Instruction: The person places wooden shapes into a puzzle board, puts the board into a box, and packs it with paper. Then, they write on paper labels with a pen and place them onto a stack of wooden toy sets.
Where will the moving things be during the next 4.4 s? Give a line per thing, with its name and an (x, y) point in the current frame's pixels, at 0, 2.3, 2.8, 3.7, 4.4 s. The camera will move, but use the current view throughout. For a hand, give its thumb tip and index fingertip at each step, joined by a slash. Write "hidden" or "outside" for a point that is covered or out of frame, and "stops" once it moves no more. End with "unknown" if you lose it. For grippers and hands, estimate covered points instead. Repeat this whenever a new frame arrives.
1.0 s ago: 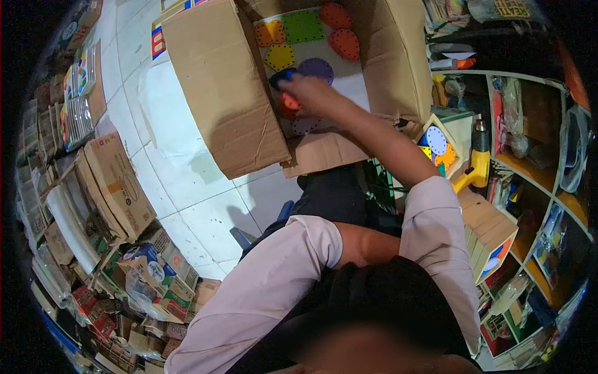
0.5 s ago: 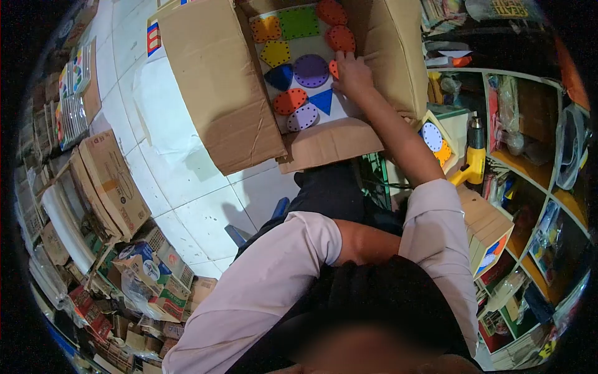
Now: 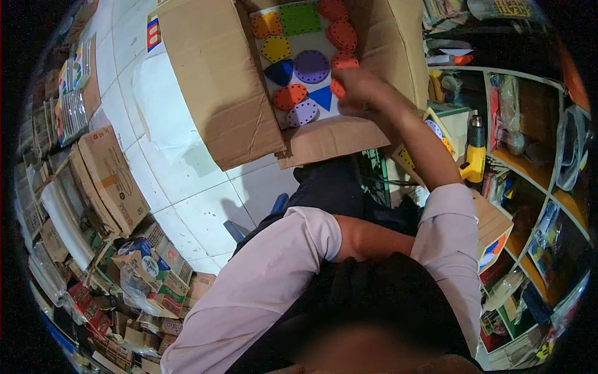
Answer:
white paper sheet: (161, 103) (161, 103) (171, 95) outside (312, 42)
right hand: (343, 94)/(338, 74) (438, 253)/(441, 242) (431, 261)/(436, 251) (416, 262)/(417, 256) (417, 260)/(417, 254)

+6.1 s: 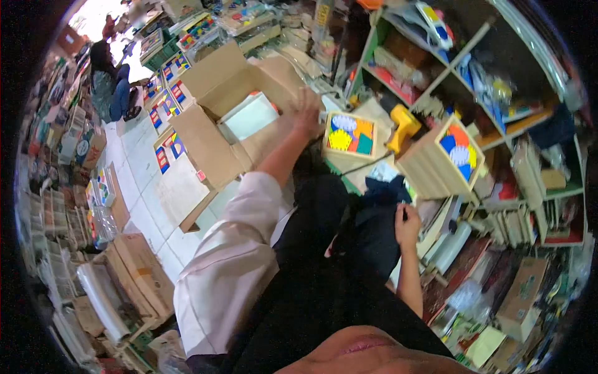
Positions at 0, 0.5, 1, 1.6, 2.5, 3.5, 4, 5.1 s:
brown cardboard box with flaps: (245, 114) (239, 117) (243, 121) (252, 118) (260, 125) stops
wooden tray with colorful shapes: (351, 136) (351, 136) (351, 136) (351, 136) (351, 136) (412, 109) (466, 148) (468, 150)
left hand: (326, 121)/(320, 94) (291, 118)/(261, 101) (232, 159)/(213, 147) (192, 68)/(172, 69) (329, 192)/(325, 171) (324, 183)/(319, 176) (325, 185)/(319, 176) (318, 181)/(311, 173)
right hand: (401, 207)/(401, 206) (399, 205)/(399, 204) (391, 200)/(391, 200) (392, 199)/(392, 198) (360, 201)/(361, 196) (437, 135)/(444, 142) (475, 175)/(479, 182) (468, 180)/(472, 174)

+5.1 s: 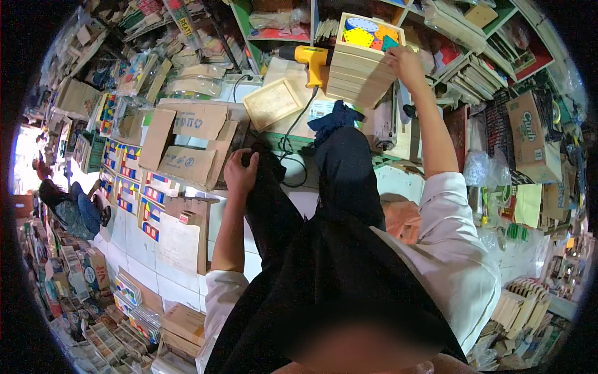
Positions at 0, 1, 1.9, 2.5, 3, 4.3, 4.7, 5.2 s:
wooden tray with colorful shapes: (371, 36) (300, 71) (370, 35) stops
empty wooden tray: (273, 104) (273, 104) (273, 104) (273, 104) (263, 103) (189, 108) (152, 142) (157, 152)
dark blue cloth: (335, 119) (335, 119) (335, 119) (335, 119) (328, 123) (295, 73) stops
left hand: (257, 154)/(249, 152) (298, 106)/(297, 102) (273, 129)/(265, 117) (279, 130)/(274, 122) (291, 122)/(285, 112) (318, 152)/(320, 143) (318, 158)/(314, 146) (318, 164)/(322, 155)
right hand: (391, 62)/(391, 55) (335, 111)/(332, 100) (389, 62)/(388, 54) (392, 65)/(390, 55) (334, 120)/(334, 111) (197, 92)/(204, 85) (156, 138)/(164, 133) (261, 102)/(262, 100)

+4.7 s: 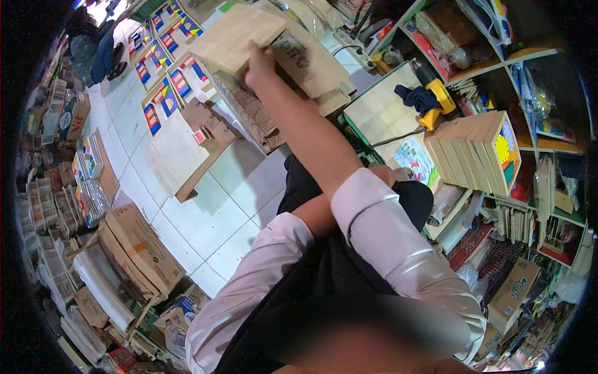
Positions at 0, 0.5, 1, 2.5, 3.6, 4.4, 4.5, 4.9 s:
empty wooden tray: (237, 38) (235, 54) stops
stack of colorful paper labels: (415, 159) (415, 159) (414, 162) (417, 159) (418, 159) (410, 94) (404, 90) (387, 80)
left hand: (387, 196)/(389, 180) (381, 199)/(387, 191) (377, 199)/(378, 191) (374, 190)/(374, 174) (395, 148)/(393, 142) (386, 93)/(382, 91) (389, 88)/(386, 83) (385, 78)/(381, 70)
right hand: (249, 39)/(259, 39) (391, 110)/(392, 107) (404, 181)/(427, 151) (412, 164)/(424, 150) (426, 178)/(430, 168) (424, 171)/(427, 147) (423, 170)/(426, 147) (426, 166)/(432, 144)

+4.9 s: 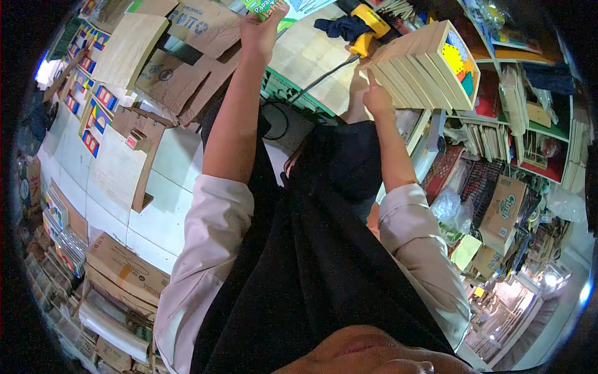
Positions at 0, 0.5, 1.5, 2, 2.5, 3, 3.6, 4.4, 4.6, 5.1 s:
stack of colorful paper labels: (280, 8) (278, 6) (277, 6) (282, 2) outside outside (339, 21) (351, 113) (349, 117) (356, 124)
left hand: (284, 9)/(279, 3) (284, 11)/(279, 7) (280, 10)/(272, 7) (287, 9)/(280, 6) (285, 9)/(281, 5) (287, 9)/(283, 8) (315, 31)/(315, 27) (354, 117)/(356, 110) (349, 115)/(349, 114) (348, 122)/(359, 104)
right hand: (369, 94)/(370, 70) (369, 93)/(371, 75) (374, 88)/(380, 73) (380, 84)/(392, 70) (386, 82)/(406, 68) (392, 81)/(419, 73) (430, 75)/(460, 79) (360, 148)/(375, 92) (361, 150)/(376, 98) (397, 126)/(397, 118)

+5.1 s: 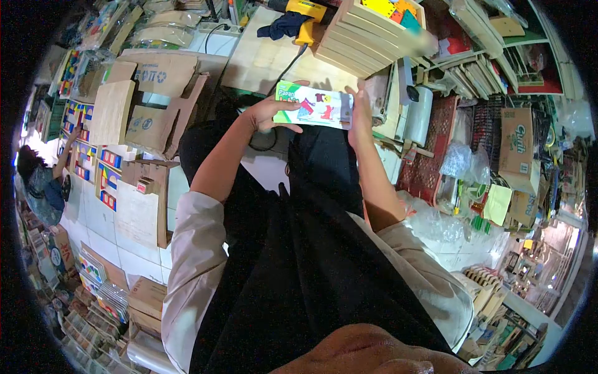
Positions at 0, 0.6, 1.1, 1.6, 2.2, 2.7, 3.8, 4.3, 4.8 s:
stack of colorful paper labels: (314, 106) (305, 101) (313, 106) (323, 76) (324, 77) (314, 147) (416, 191) (360, 191) (351, 179)
blue and clear pen: hidden hidden hidden hidden hidden hidden (451, 170) (510, 193) (368, 162)
left hand: (300, 106)/(308, 86) (290, 83)/(307, 82) (297, 93)/(305, 86) (309, 67)/(320, 59) (311, 72)/(321, 58) (295, 153)/(297, 144) (420, 184)/(412, 178) (353, 175)/(345, 171) (353, 173)/(345, 167)
right hand: (354, 93)/(357, 86) (324, 131)/(332, 87) (361, 17)/(365, 12) outside outside (362, 169)/(349, 154) (448, 170)/(441, 166) (490, 167)/(484, 162) (398, 166)/(390, 151)

